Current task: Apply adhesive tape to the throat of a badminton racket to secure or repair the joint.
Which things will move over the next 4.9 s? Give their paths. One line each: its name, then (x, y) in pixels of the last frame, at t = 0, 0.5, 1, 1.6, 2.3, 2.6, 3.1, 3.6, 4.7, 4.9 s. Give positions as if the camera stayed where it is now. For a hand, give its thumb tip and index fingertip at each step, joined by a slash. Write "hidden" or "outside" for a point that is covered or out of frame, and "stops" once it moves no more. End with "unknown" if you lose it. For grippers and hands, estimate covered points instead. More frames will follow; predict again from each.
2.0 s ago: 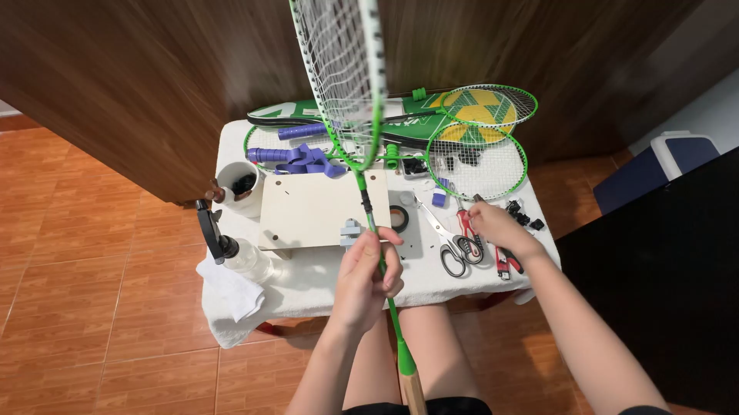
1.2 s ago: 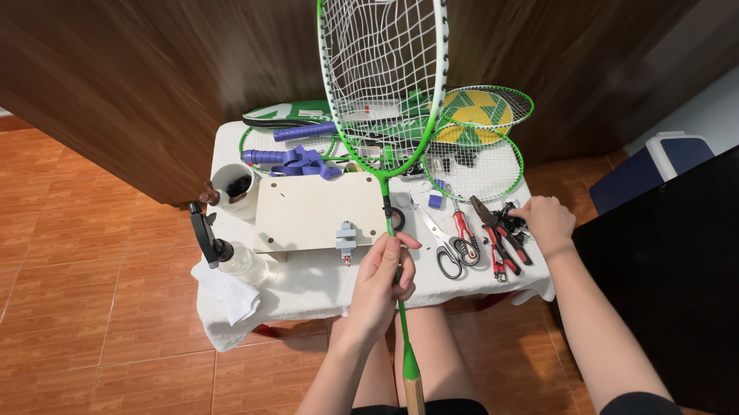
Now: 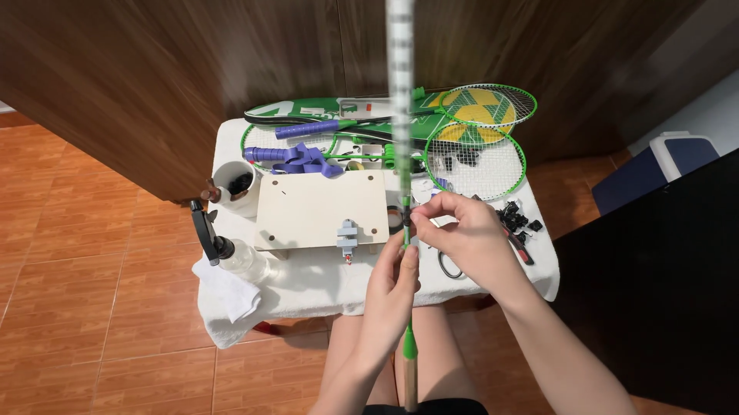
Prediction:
green and white badminton racket with broken strings and bare wooden handle: (406, 199) (407, 198) (403, 196) (422, 200) (426, 204) (428, 212) (410, 192) (414, 196) (410, 190) (409, 191)
left hand: (415, 250)/(418, 226) (416, 251)/(427, 235) (408, 247)/(431, 242) (429, 260)/(425, 249) (431, 259)/(421, 257) (429, 259)/(421, 259) (412, 248)/(416, 242) (415, 250)/(416, 247) (411, 245)/(417, 241) (407, 246)/(416, 241)
right hand: (418, 224)/(419, 221) (421, 219)/(417, 220) (438, 210)/(431, 204) (433, 223)/(427, 218) (439, 226)/(428, 224) (436, 229)/(436, 231) (437, 225)/(439, 230) (423, 231)/(420, 225) (431, 231)/(429, 222) (448, 212)/(446, 201)

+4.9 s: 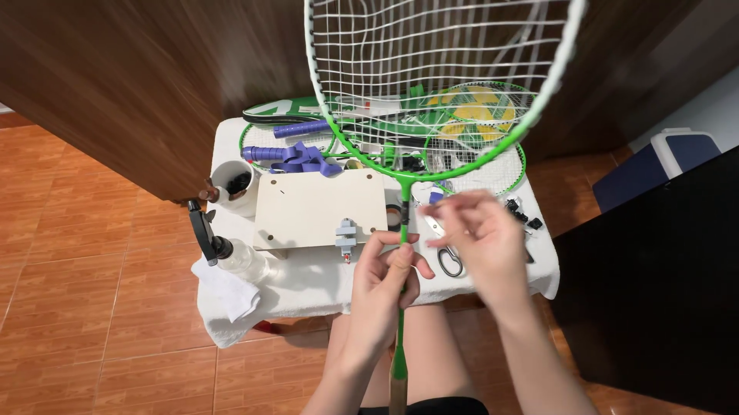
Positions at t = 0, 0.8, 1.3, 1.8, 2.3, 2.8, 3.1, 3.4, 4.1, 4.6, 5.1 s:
green and white badminton racket with broken strings and bare wooden handle: (406, 191) (377, 191) (387, 189) (373, 172) (370, 178) (384, 187) (384, 189) (380, 191) (394, 182) (398, 199) (402, 201)
left hand: (405, 246)/(414, 242) (380, 236)/(395, 234) (386, 237)/(402, 237) (379, 225)/(399, 231) (372, 214)/(378, 190) (381, 221)/(388, 206) (384, 222)/(388, 210) (386, 221)/(386, 217) (399, 228)/(398, 202) (404, 242)/(410, 232) (406, 245)/(408, 235)
right hand: (446, 212)/(445, 201) (523, 204)/(517, 210) (507, 209)/(506, 188) (427, 290)/(408, 277) (407, 303)/(394, 301) (407, 308)/(401, 297) (408, 308)/(402, 296) (408, 307)/(404, 294) (405, 310)/(394, 303) (426, 227)/(415, 213) (416, 229)/(409, 227)

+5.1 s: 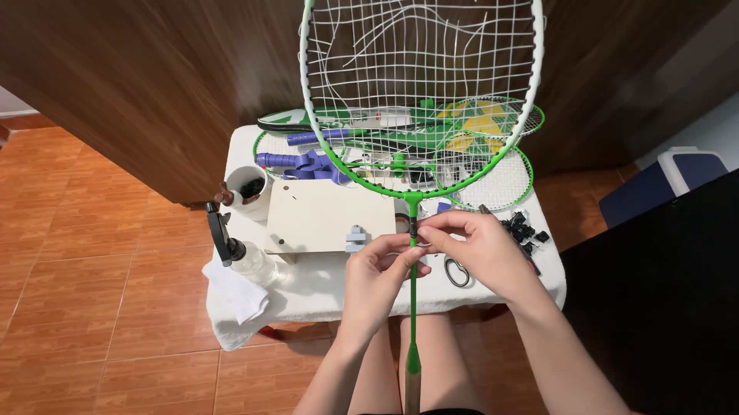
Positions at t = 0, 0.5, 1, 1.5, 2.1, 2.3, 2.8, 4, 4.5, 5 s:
left hand: (417, 250)/(418, 240) (422, 252)/(423, 242) (416, 249)/(424, 240) (415, 249)/(421, 241) (412, 247)/(421, 239) (414, 248)/(420, 240) (414, 248)/(423, 241) (407, 246)/(410, 242) (413, 248)/(403, 244) (416, 253)/(401, 251)
right hand: (427, 234)/(419, 233) (427, 238)/(429, 237) (426, 237)/(426, 235) (424, 238)/(417, 237) (427, 235)/(422, 231) (427, 233)/(420, 229) (428, 233)/(419, 232) (506, 205)/(507, 205) (506, 217)/(511, 208) (418, 243)/(410, 239)

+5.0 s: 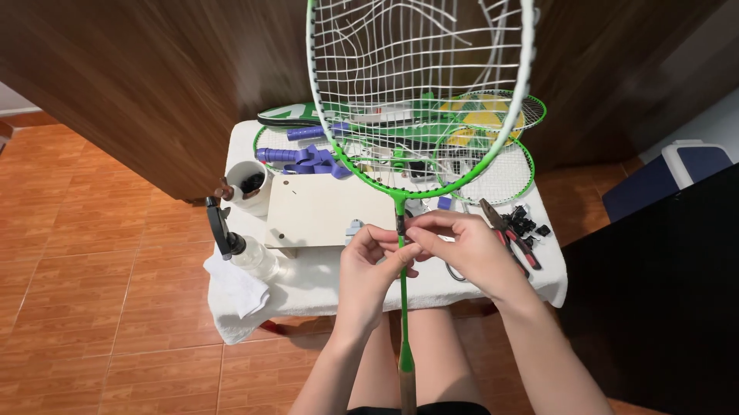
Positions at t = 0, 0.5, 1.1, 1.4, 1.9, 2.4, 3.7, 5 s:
green and white badminton racket with broken strings and bare wooden handle: (400, 205) (410, 210) (410, 213) (414, 214) (427, 209) (430, 210) (431, 211) (421, 205)
left hand: (413, 245)/(398, 243) (424, 252)/(406, 246) (429, 253)/(404, 248) (432, 254)/(410, 248) (419, 247)/(436, 254) (418, 250)/(437, 248) (425, 250)/(435, 235) (422, 240)/(421, 222)
right hand: (416, 236)/(408, 232) (419, 236)/(411, 237) (420, 235)/(409, 226) (422, 237)/(414, 231) (435, 229)/(425, 226) (435, 230)/(430, 228) (438, 228)/(424, 227) (431, 222)/(419, 216)

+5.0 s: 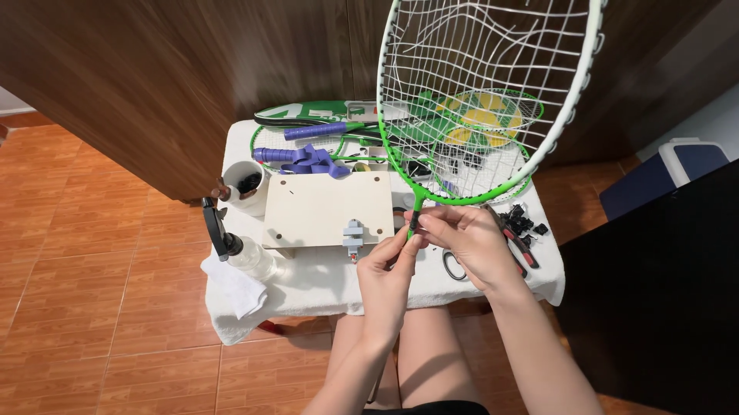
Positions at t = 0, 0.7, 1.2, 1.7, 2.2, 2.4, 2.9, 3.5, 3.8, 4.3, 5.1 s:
green and white badminton racket with broken strings and bare wooden handle: (418, 204) (416, 204) (416, 205) (415, 208) (412, 205) (415, 206) (411, 204) (406, 202) (407, 203) (403, 200) (396, 197)
left hand: (419, 239)/(418, 221) (417, 239)/(418, 220) (418, 241)/(415, 219) (416, 244)/(414, 224) (414, 241)/(413, 224) (415, 241)/(414, 223) (411, 239)/(411, 222) (408, 236)/(406, 220) (410, 237)/(406, 221) (402, 234)/(402, 218) (397, 231)/(397, 214)
right hand: (428, 221)/(416, 214) (430, 222)/(422, 215) (423, 227)/(416, 223) (420, 232)/(424, 236) (416, 226)/(418, 229) (416, 229)/(421, 228) (414, 226)/(419, 230) (412, 225)/(410, 224) (412, 224)/(413, 227) (406, 221)/(408, 221) (406, 216)/(398, 212)

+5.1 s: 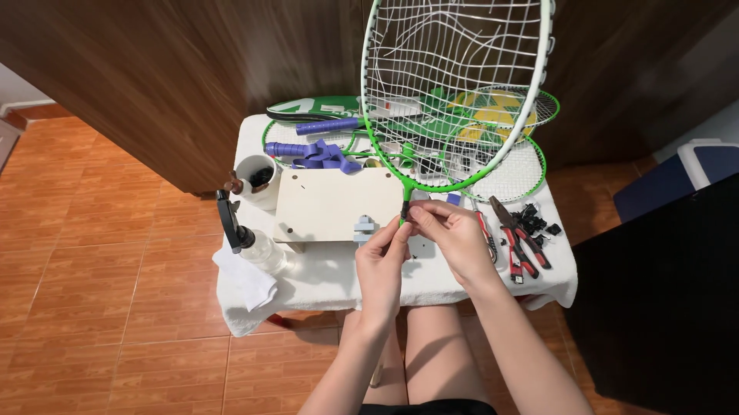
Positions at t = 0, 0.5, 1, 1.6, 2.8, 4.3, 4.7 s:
green and white badminton racket with broken strings and bare wooden handle: (408, 194) (406, 193) (405, 196) (394, 192) (392, 195) (381, 186) (394, 179)
left hand: (408, 228)/(408, 211) (406, 228)/(405, 211) (402, 226)/(411, 215) (393, 225)/(410, 228) (397, 228)/(406, 227) (380, 217)/(406, 215) (397, 212)/(416, 196)
right hand: (418, 213)/(409, 209) (415, 214)/(408, 210) (415, 209)/(408, 209) (408, 220)/(402, 208) (413, 230)/(419, 225) (458, 255)/(439, 255) (415, 316)/(403, 314)

